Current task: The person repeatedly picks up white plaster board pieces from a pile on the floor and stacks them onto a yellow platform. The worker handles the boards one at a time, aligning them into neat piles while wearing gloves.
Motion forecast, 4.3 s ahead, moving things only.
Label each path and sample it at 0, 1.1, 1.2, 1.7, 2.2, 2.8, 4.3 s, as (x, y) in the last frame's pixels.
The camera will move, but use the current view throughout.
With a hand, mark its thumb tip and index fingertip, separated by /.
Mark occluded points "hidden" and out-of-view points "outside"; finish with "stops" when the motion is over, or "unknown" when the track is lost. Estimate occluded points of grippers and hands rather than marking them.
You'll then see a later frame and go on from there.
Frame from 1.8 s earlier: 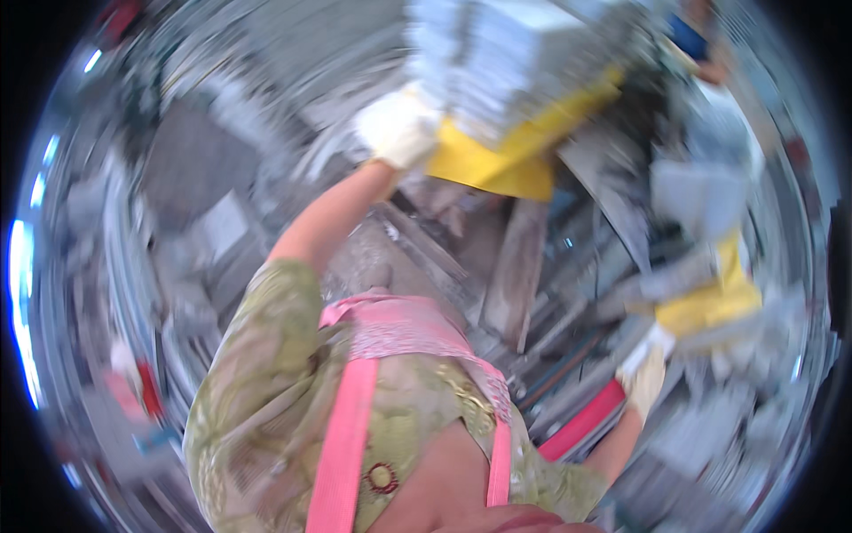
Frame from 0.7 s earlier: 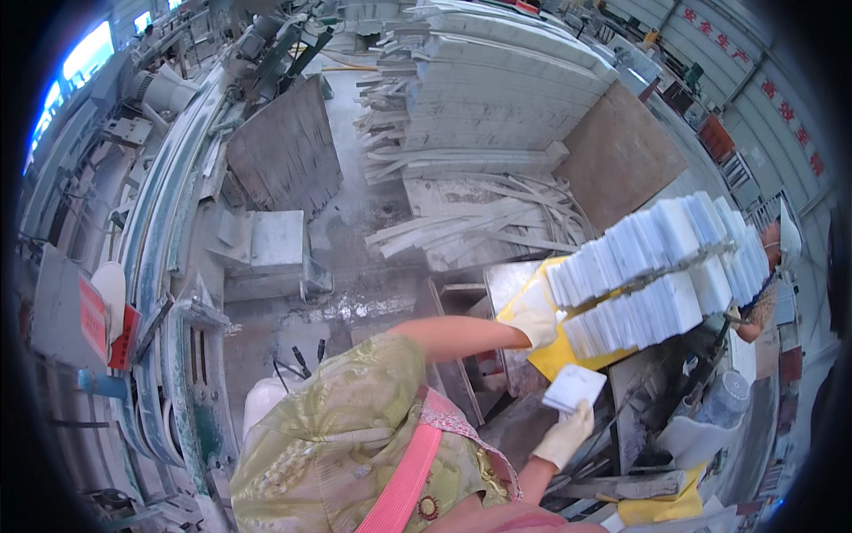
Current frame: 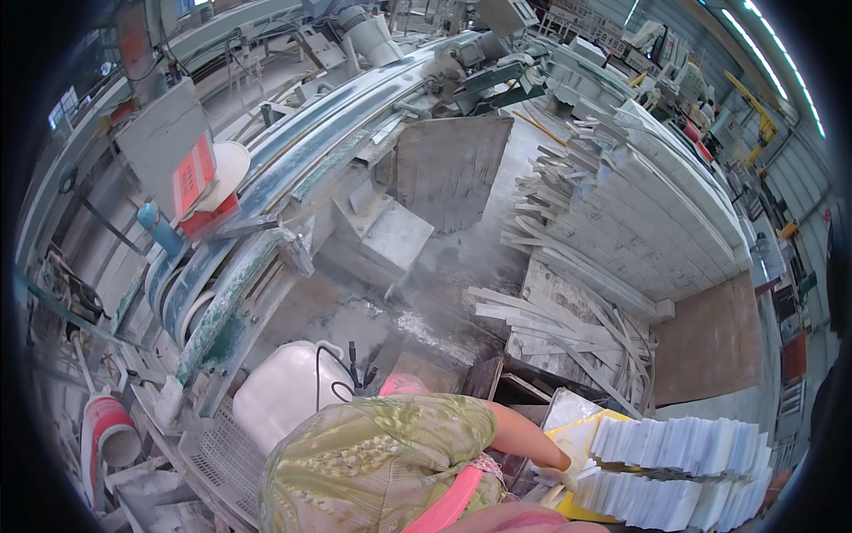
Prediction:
left hand: (575, 482)/(576, 473) (565, 476)/(566, 471) (557, 474)/(561, 469) (570, 471)/(575, 453) (567, 467)/(568, 458) (557, 471)/(560, 466) (573, 463)/(573, 433)
right hand: (553, 463)/(564, 461) (593, 464)/(595, 453) (589, 464)/(591, 454) (592, 455)/(577, 454) (588, 462)/(582, 456) (588, 466)/(584, 461) outside

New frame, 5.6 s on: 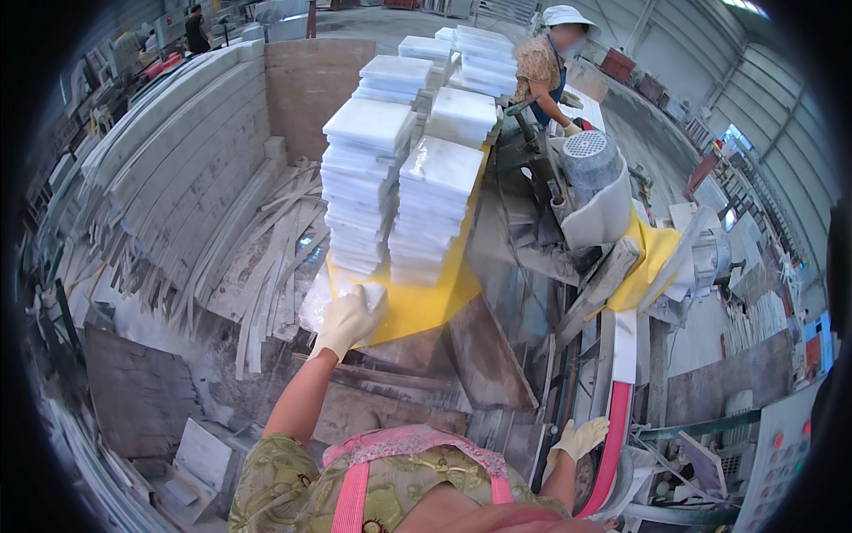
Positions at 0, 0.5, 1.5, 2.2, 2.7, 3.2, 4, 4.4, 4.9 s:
left hand: (387, 300)/(356, 298) (376, 307)/(347, 288) (348, 299)/(325, 277) (372, 309)/(347, 287) (360, 302)/(336, 278) (353, 300)/(330, 276) (362, 304)/(337, 281) stops
right hand: (571, 424)/(604, 417) (571, 422)/(595, 419) (573, 421)/(591, 419) (575, 423)/(592, 419) (572, 422)/(586, 422) (574, 419)/(589, 420) (574, 421)/(580, 427) stops

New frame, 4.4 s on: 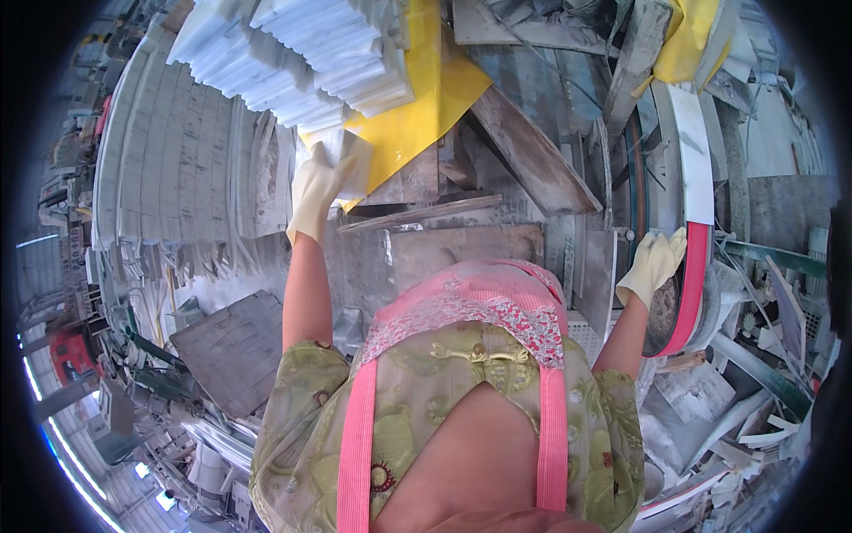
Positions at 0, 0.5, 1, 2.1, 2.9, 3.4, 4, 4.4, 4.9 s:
left hand: (354, 156)/(323, 152) (350, 158)/(321, 151) (345, 159)/(315, 150) (327, 164)/(308, 154) (347, 139)/(322, 134) (348, 133)/(325, 126) (339, 133)/(321, 124) (326, 134)/(304, 141) (324, 140)/(302, 141)
right hand: (654, 234)/(660, 237) (651, 236)/(659, 234) (649, 232)/(658, 234) (645, 235)/(659, 232) (648, 230)/(667, 227) (651, 224)/(670, 219) (646, 231)/(663, 225) (683, 260)/(702, 240) (694, 247)/(709, 228)

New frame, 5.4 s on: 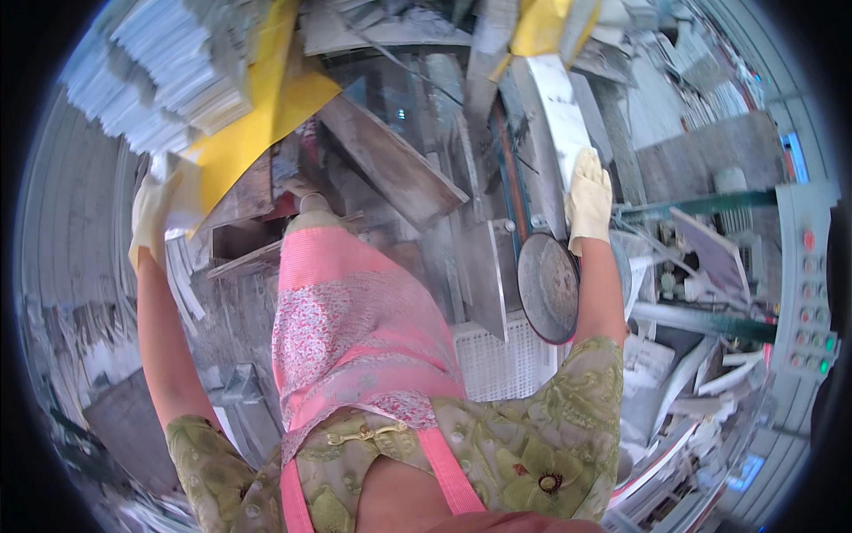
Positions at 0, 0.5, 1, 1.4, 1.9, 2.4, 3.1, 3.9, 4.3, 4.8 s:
small bunch of white square tiles: (578, 163) (604, 124) (224, 146) (210, 164) hidden hidden hidden hidden hidden hidden
small bunch of white square tiles: hidden hidden hidden hidden (568, 137) (570, 147) (565, 111) (330, 72) (204, 151) (215, 152)
left hand: (176, 171)/(161, 174) (190, 156)/(178, 172) (199, 143)/(191, 162) (199, 142)/(194, 153) (195, 158)/(188, 163) (186, 164)/(158, 182) (188, 173)/(163, 180) (189, 150)/(174, 168) (198, 147)/(193, 163) (183, 113)/(182, 118)
right hand: (572, 186)/(586, 152) (586, 129)/(595, 134) (203, 144)/(215, 137) (189, 198)/(196, 166) (543, 134)/(542, 126) (561, 167)/(574, 137) (565, 127)/(566, 104) (359, 43)/(353, 53) (196, 152)/(210, 155) (222, 171)/(225, 142)

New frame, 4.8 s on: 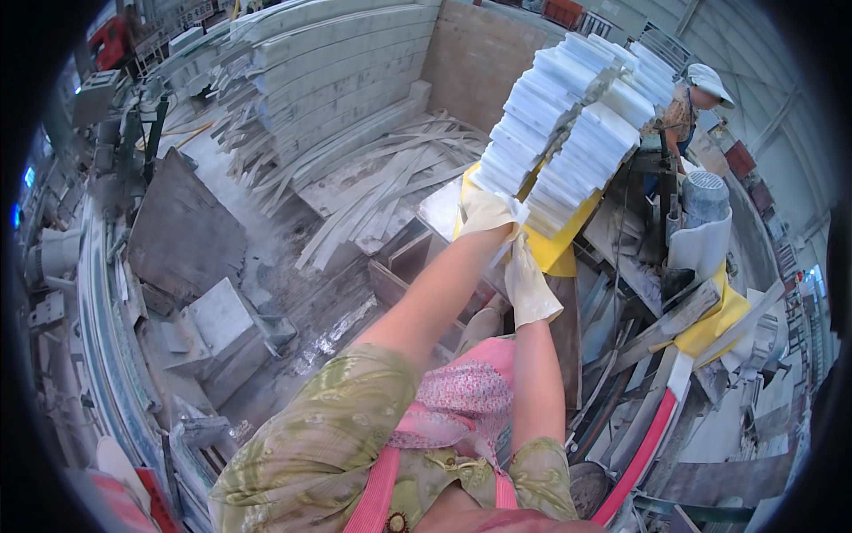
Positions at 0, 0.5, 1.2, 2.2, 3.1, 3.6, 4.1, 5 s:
small bunch of white square tiles: hidden (680, 380) (674, 376) (653, 429) (668, 397) (675, 394) (631, 290) (507, 240)
left hand: (538, 195)/(520, 187) (501, 218)/(483, 197) (482, 215)/(444, 193) (503, 219)/(468, 192) (495, 218)/(456, 195) (504, 227)/(472, 208) (526, 229)/(484, 211) (536, 222)/(501, 202)
right hand: (506, 245)/(517, 231) (645, 386)/(647, 384) (668, 363)/(683, 369) (636, 446)/(657, 425) (654, 415)/(675, 393) (665, 405)/(682, 397) (655, 287)/(642, 284) (489, 234)/(506, 231)

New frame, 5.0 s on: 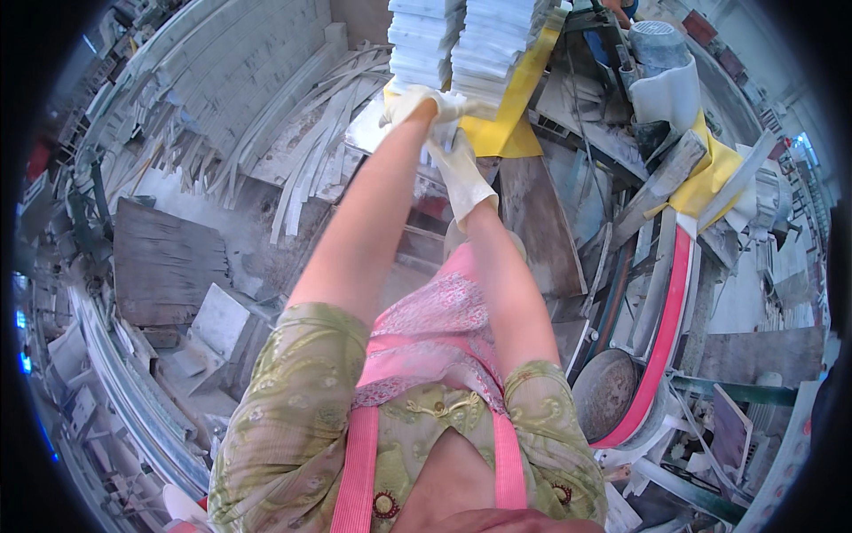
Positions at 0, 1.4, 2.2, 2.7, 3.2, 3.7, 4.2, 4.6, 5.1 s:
short stack of white square tiles: (446, 117) (409, 115) (425, 115) (435, 119) (353, 113) (291, 115) (228, 114) (237, 109) (303, 65)
left hand: (469, 108)/(429, 101) (414, 129)/(367, 119) (417, 153)/(394, 102) (432, 147)/(412, 110) (383, 150)/(382, 117) (284, 129)/(282, 108) (229, 128)/(224, 115) (236, 120)/(235, 106) (296, 77)/(304, 61)
right hand: (422, 136)/(444, 128) (452, 81)/(419, 96) (431, 100)/(422, 105) (445, 109)/(432, 113) (386, 106)/(386, 113) (323, 114)/(315, 120) (282, 88)/(294, 93) (335, 203)/(348, 221) (323, 149)/(325, 159)

